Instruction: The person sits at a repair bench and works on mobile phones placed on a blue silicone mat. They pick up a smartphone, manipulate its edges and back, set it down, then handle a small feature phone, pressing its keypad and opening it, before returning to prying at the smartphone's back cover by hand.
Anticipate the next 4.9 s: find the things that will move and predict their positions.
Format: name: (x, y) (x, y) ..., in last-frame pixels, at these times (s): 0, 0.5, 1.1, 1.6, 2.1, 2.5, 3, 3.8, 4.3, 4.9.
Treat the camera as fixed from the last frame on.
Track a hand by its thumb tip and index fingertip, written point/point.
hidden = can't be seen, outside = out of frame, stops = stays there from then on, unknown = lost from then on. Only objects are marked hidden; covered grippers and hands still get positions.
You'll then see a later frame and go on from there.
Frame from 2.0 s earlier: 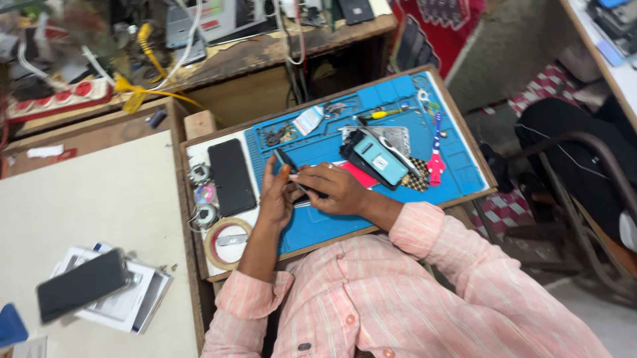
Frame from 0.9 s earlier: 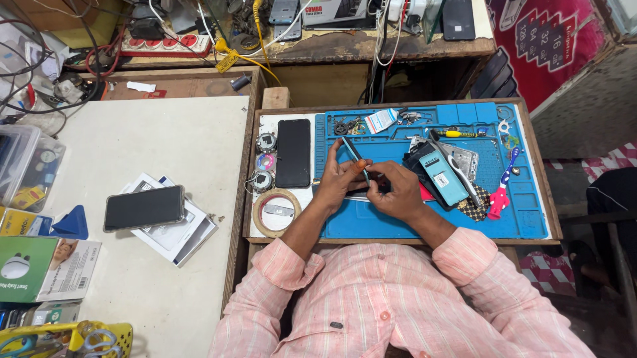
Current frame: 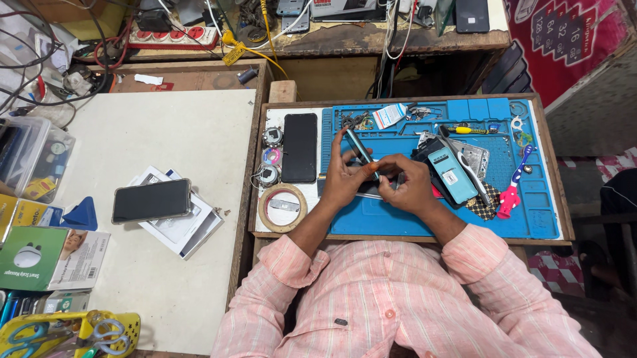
small black and teal feature phone: (362, 153) (365, 157) (370, 162) (375, 170) (377, 169) (379, 174) (383, 169) (361, 145) stops
left hand: (374, 165)/(344, 128) (376, 168)/(352, 128) (380, 183)/(359, 132) (384, 189)/(372, 143) (386, 188)/(376, 142) (387, 190)/(384, 147) (390, 189)/(390, 147) (366, 166)/(341, 124) (371, 169)/(347, 122) (370, 164)/(342, 123)
right hand: (382, 178)/(379, 162) (383, 179)/(373, 154) (381, 173)/(378, 156) (384, 177)/(385, 149) (387, 174)/(386, 148) (390, 173)/(389, 150) (396, 166)/(396, 151) (369, 185)/(377, 166) (374, 184)/(380, 168) (373, 174)/(377, 161)

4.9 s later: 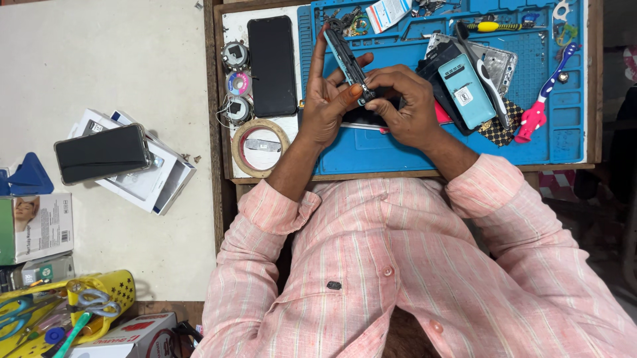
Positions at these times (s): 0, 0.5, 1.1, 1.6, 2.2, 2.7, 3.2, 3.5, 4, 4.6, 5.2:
small black and teal feature phone: (348, 65) (347, 64) (345, 64) (344, 61) (346, 64) (353, 68) (372, 76) stops
left hand: (361, 90)/(321, 30) (360, 88)/(320, 31) (360, 90)/(322, 31) (356, 78)/(328, 31) (354, 76)/(334, 38) (361, 80)/(350, 43) (374, 88)/(373, 59) (373, 89)/(373, 59) (362, 91)/(370, 57) (367, 79)/(375, 62) (362, 79)/(373, 57)
right hand: (365, 104)/(370, 85) (365, 102)/(370, 83) (361, 107)/(371, 88) (353, 114)/(357, 98) (357, 111)/(363, 101) (365, 100)/(370, 88) (402, 60)/(398, 42) stops

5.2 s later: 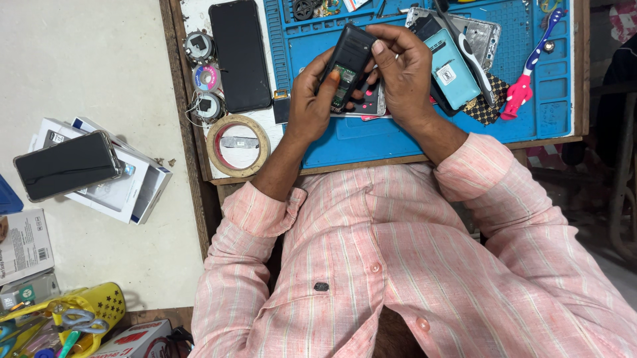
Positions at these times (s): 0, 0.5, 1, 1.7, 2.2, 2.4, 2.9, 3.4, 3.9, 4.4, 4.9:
small black and teal feature phone: (346, 66) (349, 73) (352, 75) (347, 82) (349, 81) (352, 77) (349, 80) (344, 78) (337, 77) (340, 78) (343, 81)
left hand: (336, 71)/(345, 47) (338, 81)/(343, 49) (343, 80)/(334, 63) (334, 86)/(329, 80) (331, 81)/(324, 71) (342, 82)/(326, 57) (346, 78)/(349, 69) (339, 79)/(343, 71) (334, 77)/(338, 75) (336, 79)/(341, 75) (343, 83)/(347, 77)
right hand: (375, 45)/(368, 32) (364, 59)/(368, 33) (358, 64)/(367, 36) (354, 70)/(363, 42) (359, 65)/(366, 39) (360, 62)/(367, 36) (362, 67)/(369, 38) (357, 69)/(365, 42) (354, 73)/(365, 45) (356, 73)/(366, 46) (368, 58)/(361, 53)

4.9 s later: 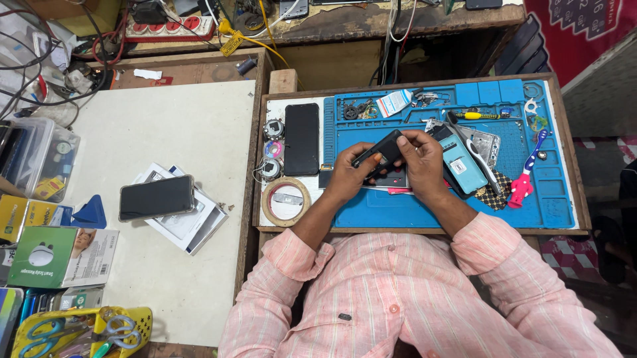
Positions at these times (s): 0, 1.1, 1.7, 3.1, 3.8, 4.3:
right hand: (400, 139)/(395, 136) (395, 144)/(392, 142) (392, 147)/(393, 146) (387, 145)/(390, 143) stops

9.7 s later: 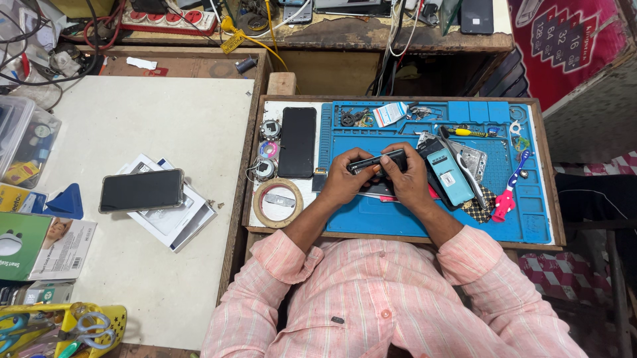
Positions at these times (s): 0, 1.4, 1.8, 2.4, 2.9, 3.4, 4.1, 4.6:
small black and teal feature phone: (376, 162) (377, 163) (377, 162) (378, 162) (383, 159) (385, 156) (386, 152) (389, 164)
left hand: (379, 166)/(377, 164) (378, 168)/(377, 164) (378, 167)/(376, 163) (379, 165)/(376, 160) (371, 154)/(373, 154) (370, 151)/(375, 147) (363, 146)/(367, 140) (366, 157)/(366, 151)
right hand: (381, 157)/(384, 154) (377, 159)/(383, 154) (377, 156)/(383, 154) (381, 153)/(385, 153) (389, 146)/(390, 147) (394, 141)/(394, 143) (396, 137)/(396, 138) (393, 153)/(397, 154)

